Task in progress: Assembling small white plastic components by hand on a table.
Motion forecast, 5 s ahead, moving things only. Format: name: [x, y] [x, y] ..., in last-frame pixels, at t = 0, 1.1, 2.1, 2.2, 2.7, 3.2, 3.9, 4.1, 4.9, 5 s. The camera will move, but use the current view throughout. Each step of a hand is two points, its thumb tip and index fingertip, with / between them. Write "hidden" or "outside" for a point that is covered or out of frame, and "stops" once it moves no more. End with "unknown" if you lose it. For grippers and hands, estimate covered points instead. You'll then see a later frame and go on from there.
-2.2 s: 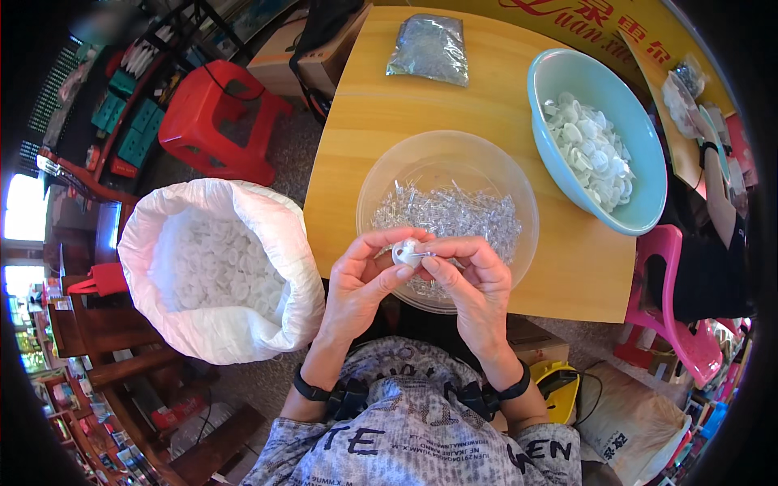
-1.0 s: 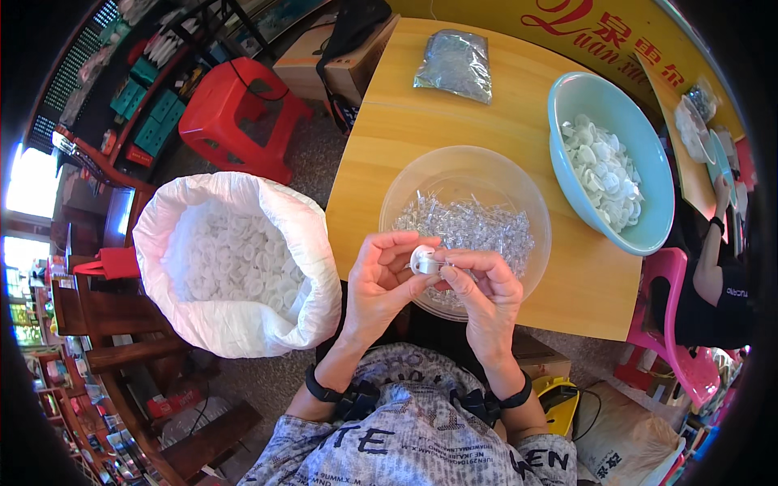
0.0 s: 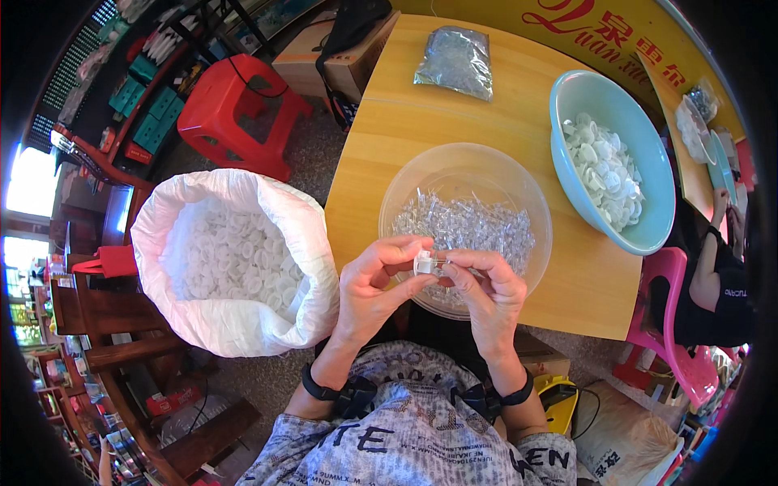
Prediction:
small white plastic cap: [424, 262] [443, 271] hidden hidden hidden hidden hidden hidden hidden hidden
small white plastic cap: hidden hidden hidden hidden hidden [417, 285] [433, 253] [433, 256] [430, 243] [430, 241]
left hand: [425, 280]/[418, 251] [435, 290]/[438, 262] [284, 266]/[275, 249] [288, 266]/[282, 251] [273, 258]/[271, 251] [411, 281]/[410, 276] [444, 259]/[448, 239] [447, 264]/[449, 244] [438, 259]/[444, 252] [434, 258]/[443, 252]
right hand: [451, 270]/[453, 260] [461, 273]/[459, 264] [650, 168]/[655, 161] [647, 164]/[653, 153] [491, 210]/[498, 208] [485, 220]/[487, 215] [472, 254]/[476, 234] [468, 257]/[472, 238] [465, 264]/[467, 251] [462, 262]/[465, 249]

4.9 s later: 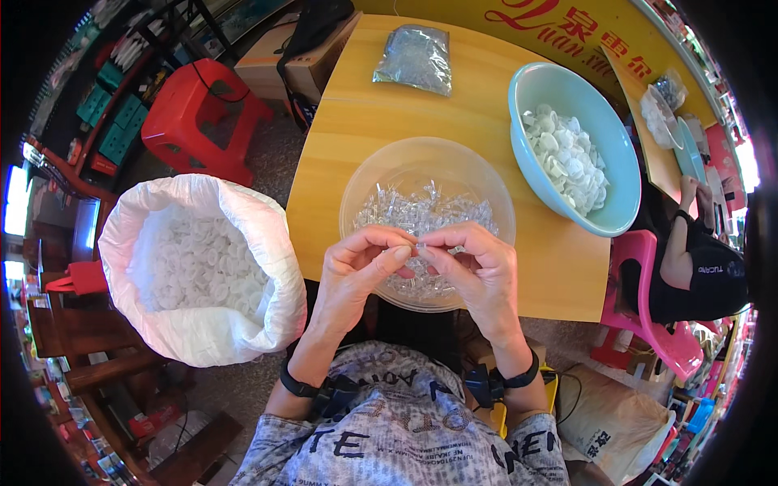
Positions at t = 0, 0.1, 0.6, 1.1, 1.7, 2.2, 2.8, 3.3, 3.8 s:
small white plastic cap: [392, 237] [392, 235] [389, 226] [388, 232] [388, 236] [387, 239] [399, 246] [408, 252] [515, 182]
left hand: [400, 253]/[406, 245] [397, 252]/[405, 245] [389, 239]/[390, 208] [395, 250]/[378, 220] [397, 251]/[376, 227] [399, 257]/[376, 234] [395, 267]/[389, 231] [400, 271]/[397, 246] [321, 268]/[294, 226]
right hand: [428, 256]/[430, 243] [425, 254]/[427, 241] [416, 256]/[418, 245] [411, 251]/[414, 240] unknown

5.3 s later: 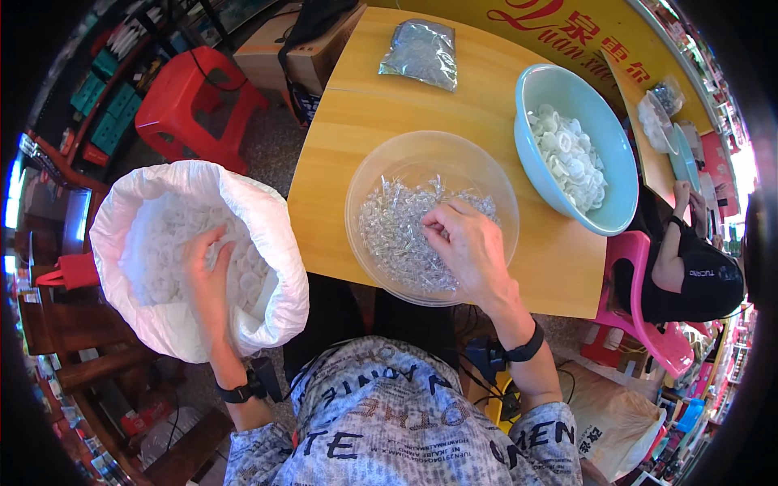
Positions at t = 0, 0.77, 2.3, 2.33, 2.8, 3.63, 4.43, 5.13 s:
small white plastic cap: hidden [403, 240] [414, 236] [414, 236] [413, 227] [413, 226] [412, 238] [421, 250]
clear LED with wire legs: hidden [446, 220] [433, 237] [433, 237] [430, 234] [427, 235] [426, 237] [431, 250]
left hand: [227, 248]/[220, 230] [408, 249]/[409, 227] [420, 252]/[406, 217] [421, 252]/[407, 217] [411, 241]/[410, 208] [409, 241]/[409, 206] [410, 255]/[412, 214] [416, 270]/[418, 221]
right hand: [433, 231]/[433, 224] [453, 224]/[448, 206] [444, 240]/[439, 230] [443, 240]/[438, 231] [437, 246]/[437, 231] [433, 244]/[433, 232] [432, 245]/[432, 236] [438, 251]/[434, 241]

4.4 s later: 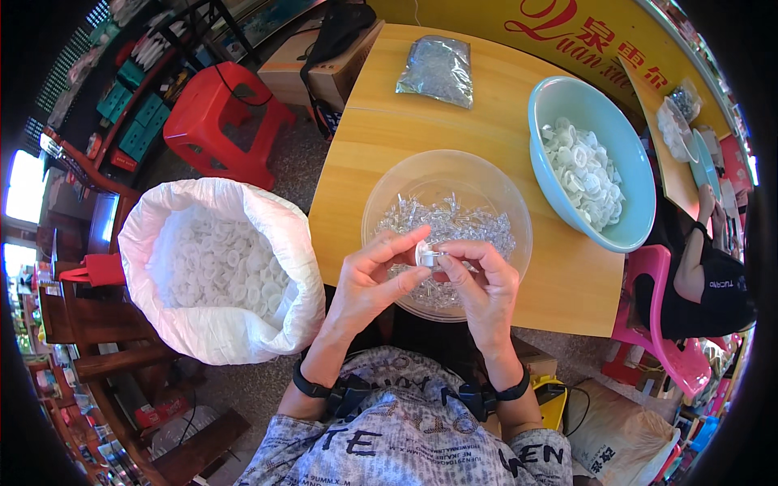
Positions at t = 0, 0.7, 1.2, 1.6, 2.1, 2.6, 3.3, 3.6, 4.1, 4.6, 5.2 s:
small white plastic cap: [425, 254] [433, 266] [613, 157] hidden hidden hidden hidden hidden hidden hidden hidden
small white plastic cap: hidden hidden hidden hidden hidden [308, 267] [441, 282] [432, 286] [421, 262] [433, 253] [424, 246]
left hand: [423, 271]/[426, 231] [428, 285]/[431, 238] [229, 253]/[217, 233] [269, 260]/[262, 234] [258, 260]/[256, 251] [297, 271]/[296, 257] [434, 260]/[446, 270] [430, 264]/[433, 272] [431, 271]/[433, 253] [431, 268]/[425, 225] [419, 247]/[419, 217]
right hand: [444, 261]/[445, 253] [449, 268]/[446, 258] [623, 166]/[624, 160] [530, 196]/[531, 183] [444, 200]/[446, 200] [466, 215]/[466, 211] [470, 242]/[451, 243] [461, 251]/[446, 248] [460, 253]/[456, 250] [464, 255]/[458, 248] [454, 261]/[451, 253]

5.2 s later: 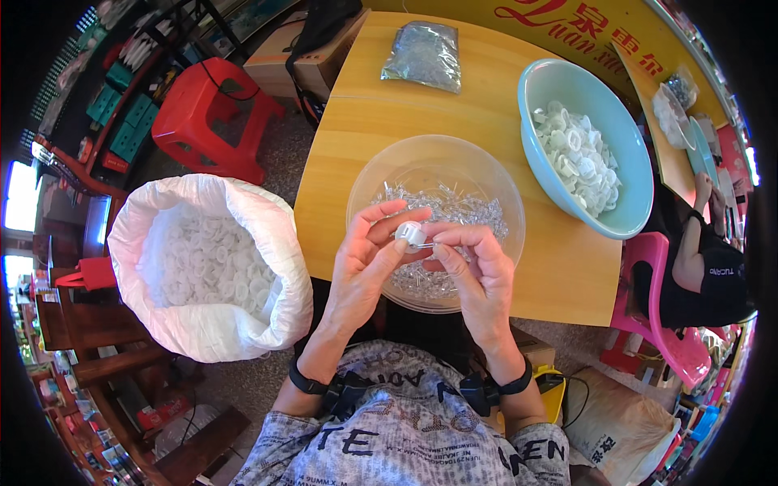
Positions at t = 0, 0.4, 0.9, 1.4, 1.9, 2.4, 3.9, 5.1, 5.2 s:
clear LED with wire legs: [427, 245] [420, 242] [420, 244] [412, 245] [412, 251] [412, 248] [418, 240] [420, 245] [421, 248]
left hand: [405, 237]/[404, 206] [393, 234]/[408, 211] [390, 239]/[406, 214] [389, 241]/[404, 217] [398, 248]/[406, 220] [397, 247]/[407, 219] [395, 249]/[405, 212] [403, 268]/[396, 222] [405, 270]/[400, 224]
right hand: [442, 250]/[439, 242] [429, 253]/[430, 241] [431, 250]/[430, 238] [424, 258]/[422, 246] [421, 261]/[417, 245] [425, 255]/[424, 246] [427, 251]/[428, 239] [430, 252]/[433, 246] [430, 253]/[432, 247]

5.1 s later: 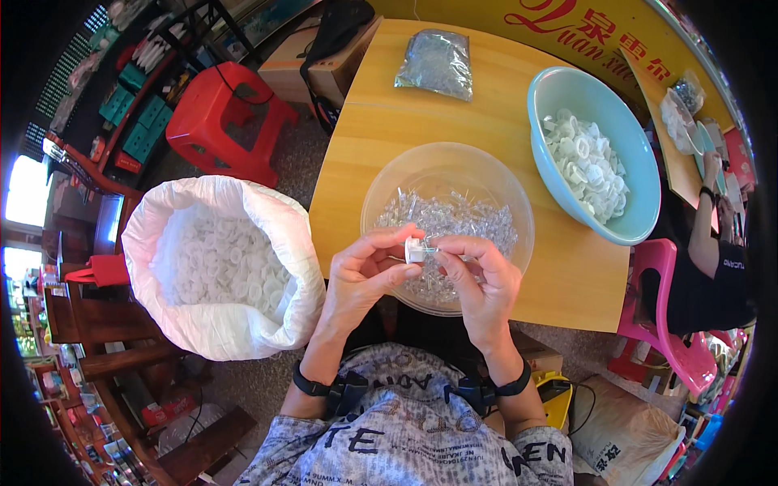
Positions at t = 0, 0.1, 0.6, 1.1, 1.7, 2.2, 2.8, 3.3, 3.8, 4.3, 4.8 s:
small white plastic cap: [415, 250] [418, 253] [427, 259] [483, 218] hidden hidden hidden hidden hidden hidden hidden
small white plastic cap: hidden hidden hidden hidden hidden hidden [268, 272] [423, 262] [426, 254] [417, 249] [420, 250]
clear LED with wire legs: hidden hidden hidden hidden hidden hidden [460, 202] [457, 233] [442, 243] [441, 249] [436, 246]
left hand: [415, 271]/[409, 227] [417, 273]/[413, 229] [423, 282]/[421, 237] [402, 283]/[382, 220] [274, 254]/[261, 227] [281, 252]/[275, 237] [260, 278]/[255, 269] [419, 274]/[422, 254] [427, 272]/[415, 231] [423, 267]/[412, 242] [418, 269]/[415, 248]
right hand: [442, 257]/[444, 250] [441, 258]/[443, 252] [448, 262]/[446, 255] [504, 227]/[504, 220] [531, 182]/[533, 172] [455, 195]/[460, 190] [464, 197]/[464, 199] [470, 228]/[460, 223] [457, 243]/[450, 233] [455, 257]/[450, 247] [449, 252]/[442, 242]

